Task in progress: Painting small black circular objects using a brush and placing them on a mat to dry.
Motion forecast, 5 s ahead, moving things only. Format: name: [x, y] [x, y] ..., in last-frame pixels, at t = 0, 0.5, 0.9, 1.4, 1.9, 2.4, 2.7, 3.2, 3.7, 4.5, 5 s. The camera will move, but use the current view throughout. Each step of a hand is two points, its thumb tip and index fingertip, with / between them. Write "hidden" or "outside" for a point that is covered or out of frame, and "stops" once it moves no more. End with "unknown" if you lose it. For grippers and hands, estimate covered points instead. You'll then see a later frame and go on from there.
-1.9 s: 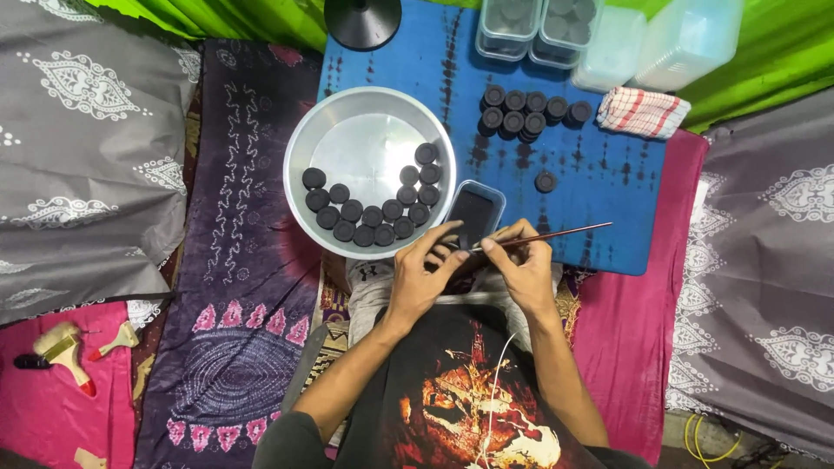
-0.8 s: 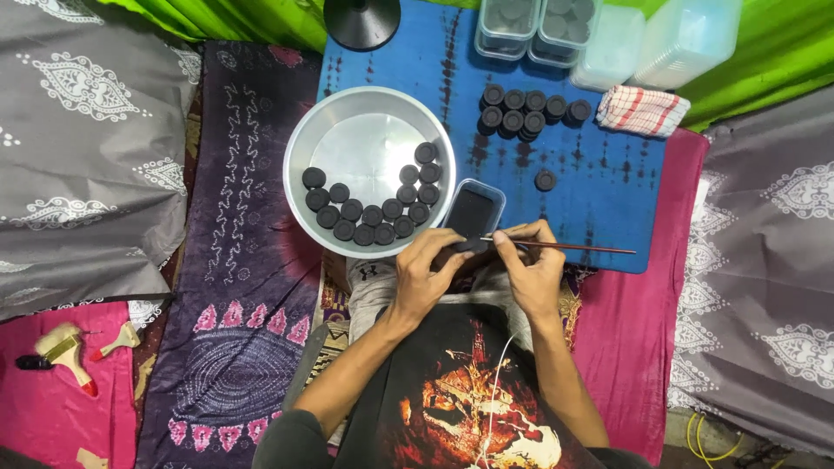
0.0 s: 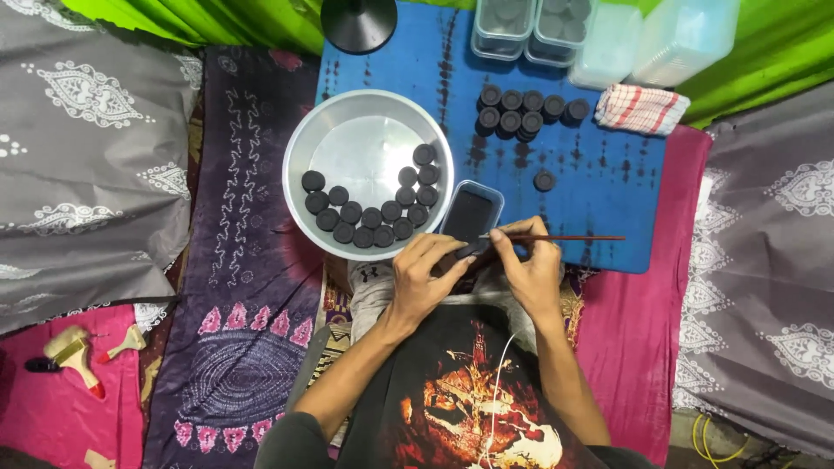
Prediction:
thin red-handled paintbrush: [547, 237] [548, 238] [552, 232] [556, 242] [559, 257] [551, 238] [556, 250] [549, 241] [565, 257] [561, 247] [560, 252]
right hand: [494, 234]/[504, 237] [491, 239]/[500, 240] [504, 233]/[512, 238] [502, 233]/[511, 241] [503, 248]/[514, 254] [491, 235]/[503, 241] [488, 243]/[500, 248] [497, 234]/[505, 239] [507, 247]/[517, 254] [506, 240]/[515, 247] [496, 237]/[508, 241]

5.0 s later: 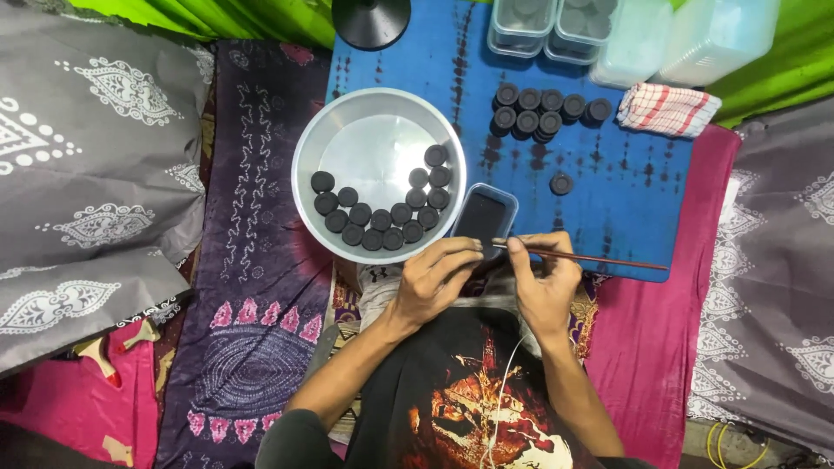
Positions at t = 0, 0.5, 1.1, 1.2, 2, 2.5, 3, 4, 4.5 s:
thin red-handled paintbrush: [573, 257] [590, 269] [577, 250] [573, 248] [564, 252] [534, 240] [558, 243] [567, 224] [572, 231]
small black disc: [483, 253] [477, 251] [468, 252] [466, 252] [479, 264] [459, 249] [471, 253] [475, 240] [476, 235]
left hand: [474, 257]/[481, 255] [472, 251]/[477, 248] [471, 253]/[468, 244] [473, 260]/[469, 239] [477, 270]/[483, 253] [462, 256]/[462, 243] [470, 255]/[467, 250] [473, 243]/[472, 235] [475, 237]/[469, 231]
right hand: [508, 240]/[520, 243] [518, 251]/[529, 259] [548, 243]/[547, 253] [547, 242]/[544, 251] [522, 244]/[528, 254] [524, 234]/[522, 233] [489, 245]/[504, 239] [499, 226]/[516, 226] [508, 229]/[524, 232]

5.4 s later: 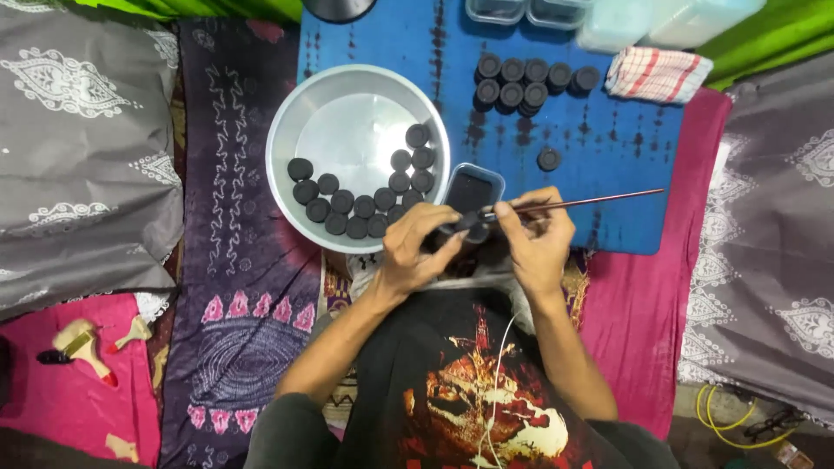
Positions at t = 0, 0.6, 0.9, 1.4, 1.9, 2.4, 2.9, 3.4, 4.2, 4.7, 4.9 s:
thin red-handled paintbrush: [566, 205] [585, 226] [569, 213] [589, 229] [559, 214] [572, 226] [559, 206] [572, 214] [571, 219] stops
right hand: [500, 205]/[518, 208] [501, 214]/[522, 215] [498, 207]/[512, 208] [512, 215]/[531, 220] [495, 208]/[512, 210] [507, 220]/[526, 224] [501, 206]/[515, 208] [506, 211]/[522, 212] [501, 215]/[516, 217] stops

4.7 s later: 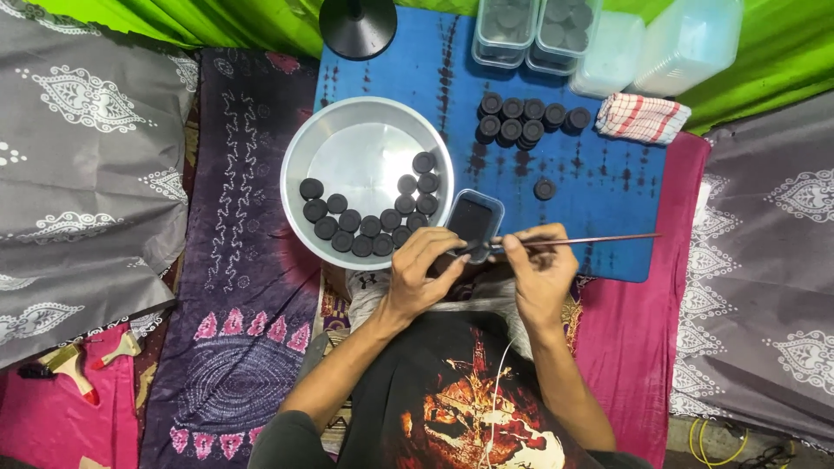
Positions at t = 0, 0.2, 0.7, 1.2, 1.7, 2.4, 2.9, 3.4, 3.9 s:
thin red-handled paintbrush: [566, 241] [563, 240] [576, 246] [556, 235] [566, 240] [568, 244] [585, 253] [574, 246] [563, 237]

